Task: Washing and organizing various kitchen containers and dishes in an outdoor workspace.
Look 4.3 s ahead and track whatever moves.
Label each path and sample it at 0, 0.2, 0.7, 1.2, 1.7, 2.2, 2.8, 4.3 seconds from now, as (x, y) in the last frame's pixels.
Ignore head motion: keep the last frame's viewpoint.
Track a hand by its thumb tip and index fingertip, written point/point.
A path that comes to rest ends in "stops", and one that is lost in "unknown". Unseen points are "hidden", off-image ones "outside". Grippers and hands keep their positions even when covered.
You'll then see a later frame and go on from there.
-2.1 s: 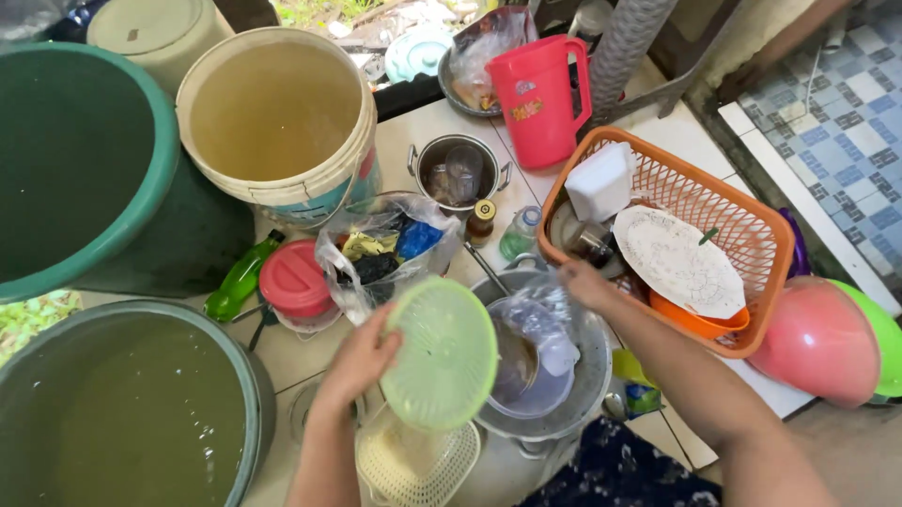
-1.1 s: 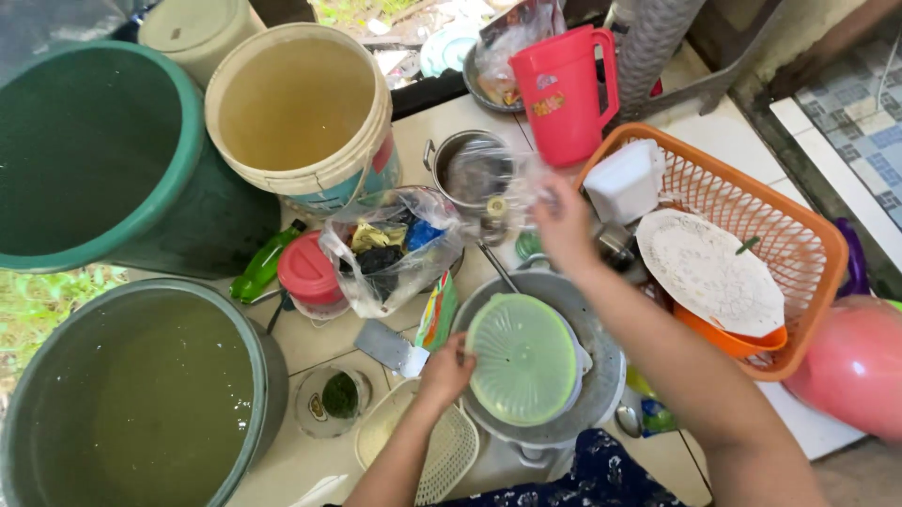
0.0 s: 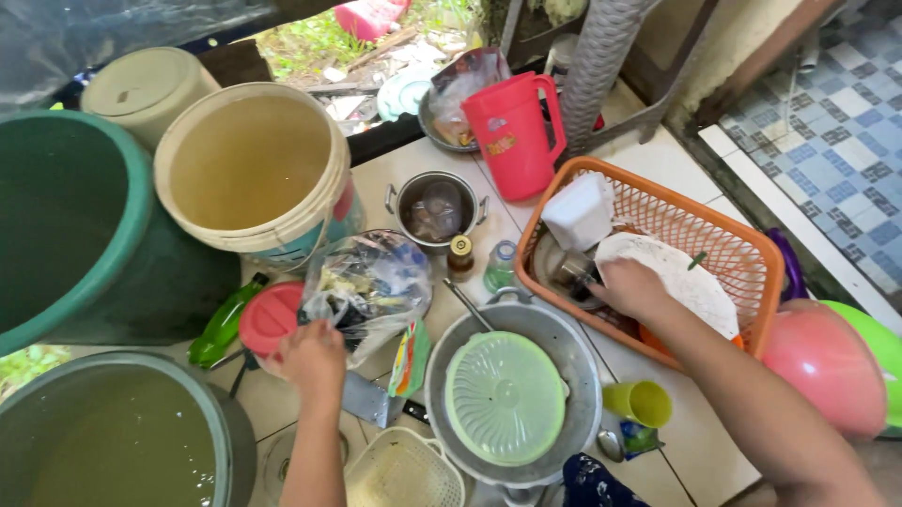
white patterned plate: (669, 284) (666, 280) (662, 275) (498, 385) (518, 368) (523, 366) (535, 363) (535, 363)
small glass jar: (572, 272) (572, 272) (572, 272) (572, 272) (572, 272) (584, 266) (592, 240) (298, 406)
black jar lid: (582, 290) (582, 290) (582, 290) (582, 290) (582, 290) hidden hidden (308, 394)
left hand: (336, 332)/(320, 319) (313, 326)/(301, 318) (317, 344)/(296, 329) (428, 385)/(427, 376) (469, 385)/(469, 381) (455, 391)/(436, 371) (434, 388)/(427, 371) (315, 417)/(254, 385)
right hand: (590, 290)/(605, 281) (630, 322)/(642, 307) (658, 336)/(653, 307) (555, 434)/(533, 422) (587, 421)/(547, 396) (571, 265)/(602, 246) (579, 262)/(610, 217) (320, 427)/(339, 365)

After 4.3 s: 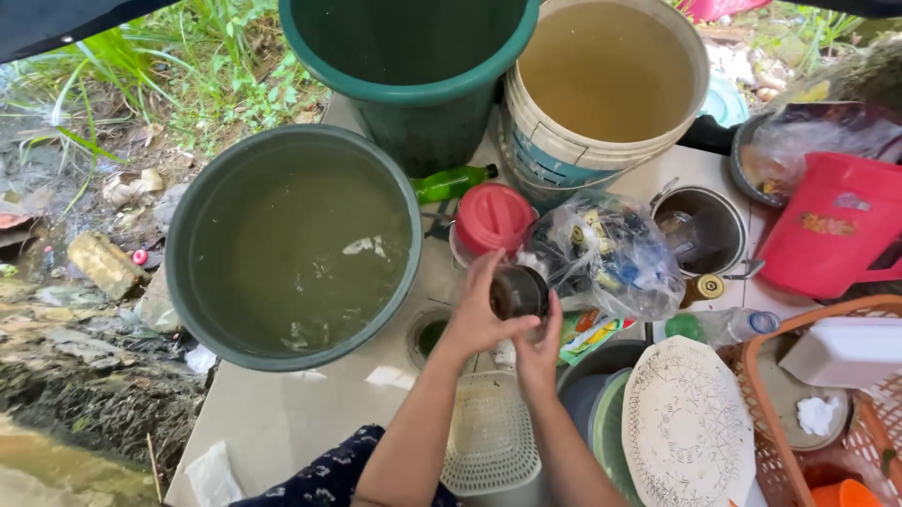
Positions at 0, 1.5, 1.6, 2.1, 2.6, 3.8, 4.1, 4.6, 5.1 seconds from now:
small glass jar: (516, 294) (482, 303) (495, 303) (495, 310) (487, 301) (503, 288) (504, 332) (495, 293) (505, 294)
black jar lid: (521, 292) (512, 347) hidden hidden hidden hidden (520, 303) stops
left hand: (525, 314)/(502, 252) (452, 282)/(488, 266) (460, 280)/(491, 265) (395, 251)/(404, 256) (373, 242)/(355, 242) (444, 251)/(443, 240) (471, 287)/(473, 273) (476, 280)/(472, 268) (492, 272)/(489, 260)
right hand: (509, 322)/(552, 290) (512, 336)/(526, 309) (516, 314)/(522, 286) (515, 306)/(523, 287) (503, 303)/(511, 276) (497, 315)/(525, 282) (511, 339)/(529, 322) (511, 311)/(515, 308) (740, 318)/(737, 298)

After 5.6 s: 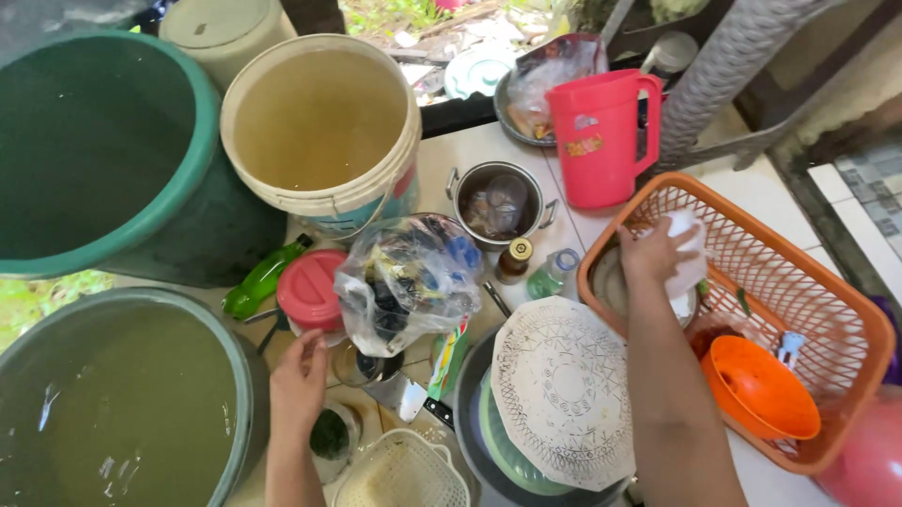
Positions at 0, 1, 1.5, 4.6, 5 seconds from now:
clear plastic trash bag: (409, 282) (377, 282) (399, 263) (393, 278) (393, 278)
white foam food box: (681, 251) (387, 310) (425, 271) (378, 310) (378, 310)
green sachet wrapper: (677, 278) (677, 278) (677, 278) (614, 221) (606, 233)
left hand: (322, 344)/(317, 332) (325, 319)/(325, 307) (359, 324)/(345, 283) (272, 363)/(212, 369) (279, 365)/(220, 368)
right hand: (620, 230)/(663, 208) (430, 338)/(375, 314) (374, 257)/(374, 242) (597, 242)/(626, 228) (595, 255)/(617, 230)

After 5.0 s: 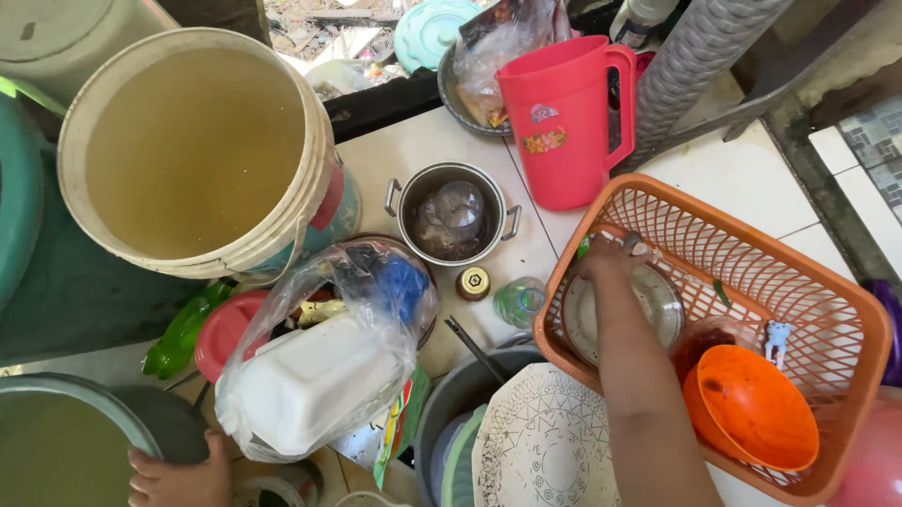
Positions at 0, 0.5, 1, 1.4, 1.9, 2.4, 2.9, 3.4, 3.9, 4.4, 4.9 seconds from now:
green sachet wrapper: (584, 248) (606, 224) (492, 294) (293, 338) (319, 317) stops
crumpled white tissue: hidden hidden (464, 295) (412, 302) (353, 310) stops
orange plastic bowl: (751, 407) (751, 407) (751, 407) (751, 407) (751, 407) (738, 392) (759, 396) (655, 388) outside outside outside
left hand: (214, 436)/(137, 458) (216, 437)/(137, 462) (232, 434)/(144, 454) (219, 445)/(125, 458) (223, 441)/(133, 449) (217, 447)/(124, 447) (232, 459)/(138, 451) (237, 450)/(144, 445) (230, 471)/(136, 465) (249, 482)/(248, 485) outside
right hand: (573, 270)/(597, 236) (598, 239)/(618, 230) (459, 297)/(456, 280) (276, 357)/(311, 280) (632, 384)/(643, 378) (667, 409)/(690, 396) (698, 406)/(707, 397) (681, 431)/(689, 430) outside outside outside

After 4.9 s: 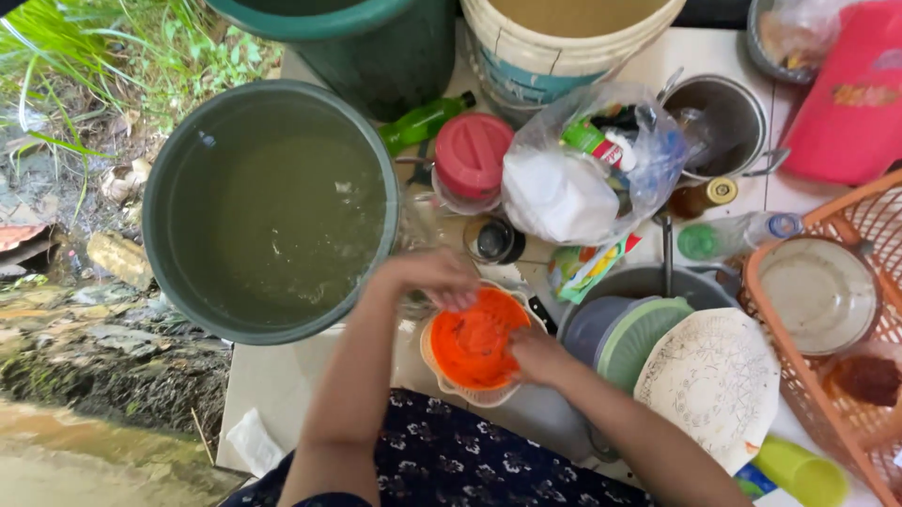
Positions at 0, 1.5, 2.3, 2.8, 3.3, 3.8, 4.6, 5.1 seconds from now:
orange plastic bowl: (479, 338) (516, 326) stops
clear glass bowl with sauce stains: (860, 387) (901, 373) outside (859, 210) (756, 164) (741, 156) (716, 157) (761, 149)
lump of red chili paste: (864, 379) (872, 360) (896, 381) (823, 172) (719, 117) (664, 131) (596, 149) (596, 149)
left hand: (460, 278)/(461, 291) (513, 238)/(514, 227) (524, 238)/(511, 236) (609, 181)/(620, 155) (733, 167)/(752, 146) (642, 162)/(650, 151) (494, 123)/(505, 124) (663, 167)/(670, 156)
right hand: (507, 374)/(502, 352) outside outside (879, 251)/outside (763, 210)/(800, 170) (759, 196)/(804, 158) (737, 196)/(774, 161) (779, 196)/(834, 162)

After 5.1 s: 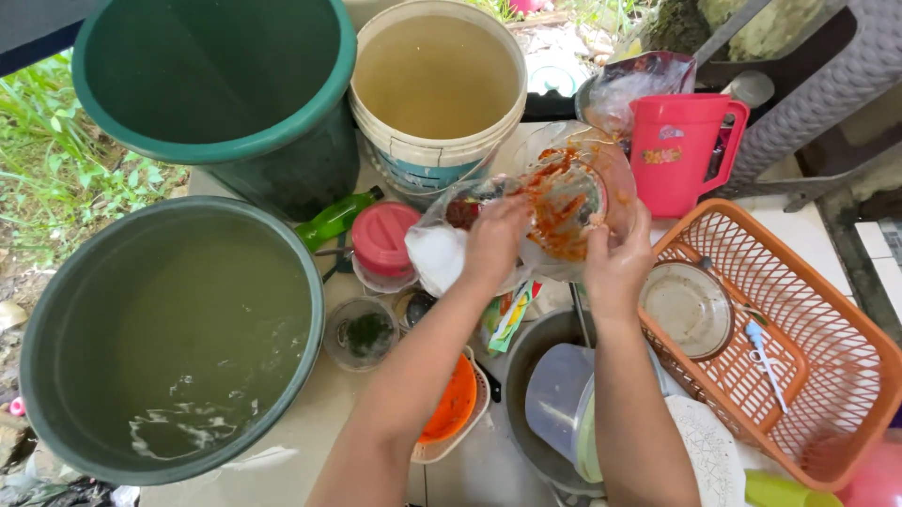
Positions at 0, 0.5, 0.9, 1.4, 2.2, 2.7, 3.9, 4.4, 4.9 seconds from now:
clear glass bowl with sauce stains: (567, 197) (547, 210) (544, 214) (549, 207) (558, 242) (417, 385) (423, 371) (423, 371) hidden
beige plate with brown rim: (685, 308) (685, 308) (685, 308) (685, 308) (685, 308) (685, 308) (678, 306) (566, 358) (426, 396)
left hand: (520, 219)/(523, 210) (475, 212)/(467, 213) (286, 252)/(275, 243) (522, 194)/(549, 159) (466, 215)/(458, 208) (403, 240)/(399, 237) (392, 240)/(386, 225) (383, 255)/(379, 247) (361, 286)/(367, 285)
right hand: (601, 228)/(627, 197) (586, 235)/(604, 201) (583, 237)/(599, 207) (586, 234)/(603, 201) (605, 256)/(622, 224) (456, 366)/(454, 358) (705, 326)/(702, 327) (622, 341)/(613, 297) (460, 370)/(459, 347)

